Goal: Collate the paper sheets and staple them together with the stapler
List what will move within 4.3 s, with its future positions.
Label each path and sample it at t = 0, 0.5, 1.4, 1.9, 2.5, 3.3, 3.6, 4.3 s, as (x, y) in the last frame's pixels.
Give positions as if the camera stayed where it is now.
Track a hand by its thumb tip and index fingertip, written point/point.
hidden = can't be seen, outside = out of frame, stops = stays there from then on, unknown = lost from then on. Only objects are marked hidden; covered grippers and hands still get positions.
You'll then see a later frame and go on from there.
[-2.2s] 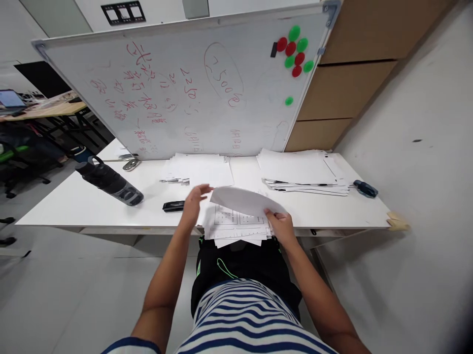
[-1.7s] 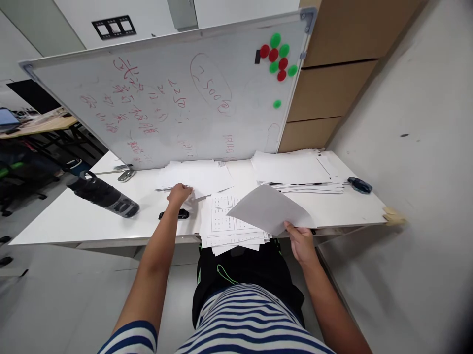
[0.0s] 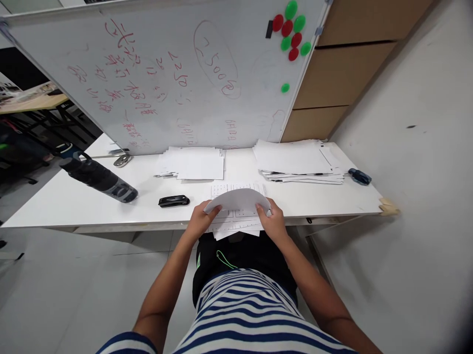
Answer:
black stapler: (174, 201) (178, 200) (186, 213) (189, 211) (189, 212) (177, 209) (177, 208) (161, 202)
set of white paper sheets: (238, 202) (247, 207) (211, 215) (211, 214) (210, 212) (226, 199) (229, 202) (234, 208)
left hand: (220, 208)/(219, 205) (182, 204)/(180, 198) (193, 216)/(192, 207) (195, 188)/(194, 189) (191, 189)/(191, 189) (167, 203)/(171, 209) (167, 202)/(172, 208) (188, 183)/(188, 177)
right hand: (258, 206)/(257, 200) (266, 209)/(266, 205) (222, 213)/(221, 206) (221, 215)/(221, 208) (220, 221)/(218, 217) (244, 204)/(242, 203) unknown

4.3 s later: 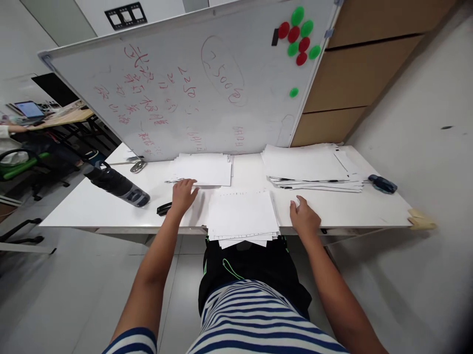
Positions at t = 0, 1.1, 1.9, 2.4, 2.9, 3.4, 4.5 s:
set of white paper sheets: (209, 170) (208, 163) (215, 178) (242, 199) (256, 202) (256, 208) (251, 212)
left hand: (195, 188)/(195, 182) (210, 169)/(202, 168) (195, 192)/(192, 181) (241, 220)/(248, 199) (242, 223)/(249, 201) (235, 221)/(250, 204) (259, 233)/(257, 216)
right hand: (293, 202)/(297, 197) (294, 201)/(295, 197) (282, 200)/(281, 191) (261, 198)/(246, 193) (256, 218)/(247, 222) (271, 217)/(265, 222) (276, 220)/(272, 240)

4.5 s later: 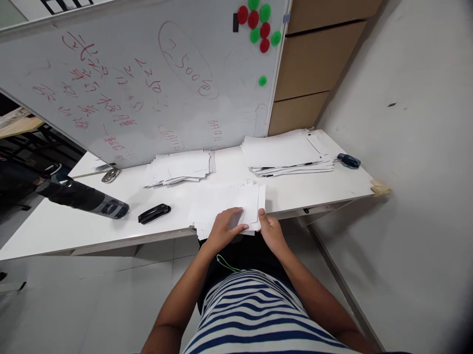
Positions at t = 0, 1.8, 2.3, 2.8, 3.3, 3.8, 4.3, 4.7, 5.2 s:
set of white paper sheets: (235, 206) (214, 201) (212, 210) (217, 208) (229, 207) (235, 212) (223, 199) (232, 202) (231, 202)
paper sheets with printed tables: hidden (257, 180) (179, 147) (190, 173) stops
left hand: (246, 225)/(242, 209) (213, 212)/(210, 205) (240, 216)/(237, 196) (242, 216)/(242, 198) (266, 240)/(260, 207) (247, 225)/(236, 200) (202, 212)/(203, 206) (216, 207)/(214, 204) (216, 202)/(214, 201)
right hand: (260, 209)/(259, 229) (274, 173)/(274, 164) (192, 134)/(191, 140) (246, 171)/(246, 167) (255, 200)/(249, 199) (252, 210)/(244, 206) (245, 199)/(242, 198) (248, 200)/(246, 194) (245, 200)/(247, 197)

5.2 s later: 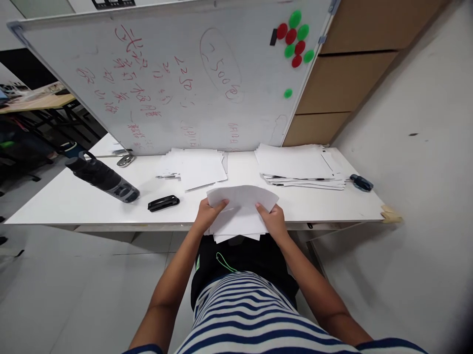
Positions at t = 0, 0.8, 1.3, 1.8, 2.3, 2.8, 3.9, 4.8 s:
black stapler: (163, 203) (179, 205) (191, 208) (187, 209) (191, 208) stops
set of white paper sheets: (242, 205) (237, 211) (234, 211) (214, 214) (210, 210) (211, 207) (214, 207) (233, 210)
left hand: (228, 202)/(225, 200) (183, 207)/(180, 203) (194, 210)/(192, 204) (192, 211)/(192, 206) (197, 200)/(196, 196) (201, 187)/(199, 187) (181, 187)/(188, 187) (185, 200)/(187, 206)
right hand: (257, 204)/(257, 202) (255, 214)/(255, 208) (252, 212)/(250, 206) (228, 213)/(226, 207) (223, 202)/(225, 194) (224, 206)/(224, 200) (228, 206)/(224, 212) (266, 213)/(271, 211)

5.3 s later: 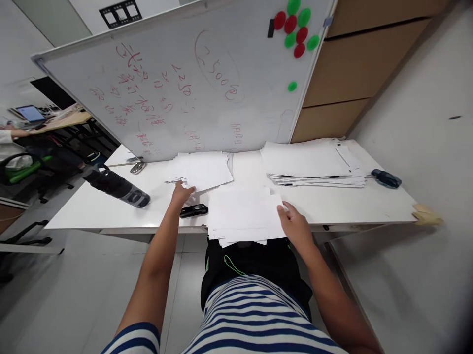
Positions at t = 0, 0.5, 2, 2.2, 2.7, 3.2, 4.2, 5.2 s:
paper sheets with printed tables: (207, 173) (202, 164) (212, 161) (214, 161) (217, 154) (259, 232) (256, 244) (250, 232)
left hand: (195, 186)/(183, 181) (185, 168)/(178, 169) (202, 169)/(200, 164) (201, 168)/(201, 165) (204, 157)/(203, 161) (239, 218)/(246, 218) (239, 233)/(240, 241) (237, 215)/(235, 209)
right hand: (280, 205)/(282, 202) (293, 200)/(295, 196) (292, 199)/(293, 196) (291, 199)/(293, 196) (294, 198)/(295, 194) (291, 216)/(273, 200) (271, 225)/(267, 220) (266, 222)/(267, 231)

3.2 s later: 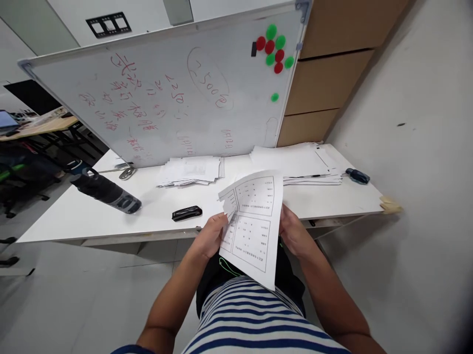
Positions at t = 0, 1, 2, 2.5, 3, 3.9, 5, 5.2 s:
paper sheets with printed tables: (252, 225) (250, 238) (243, 227) (238, 213) (238, 202) (232, 199) (246, 214) (243, 216)
left hand: (233, 214)/(240, 214) (233, 230)/(235, 239) (231, 213)/(228, 207) (216, 202)/(220, 202) (206, 201)/(214, 199) (216, 202)/(214, 195) (195, 212)/(190, 205) (192, 211)/(188, 206)
right hand: (279, 208)/(263, 196) (263, 220)/(259, 217) (257, 217)/(259, 227) (269, 226)/(268, 227) (259, 206)/(261, 201) (249, 198)/(248, 190) (261, 209)/(261, 207) (258, 210)/(258, 208)

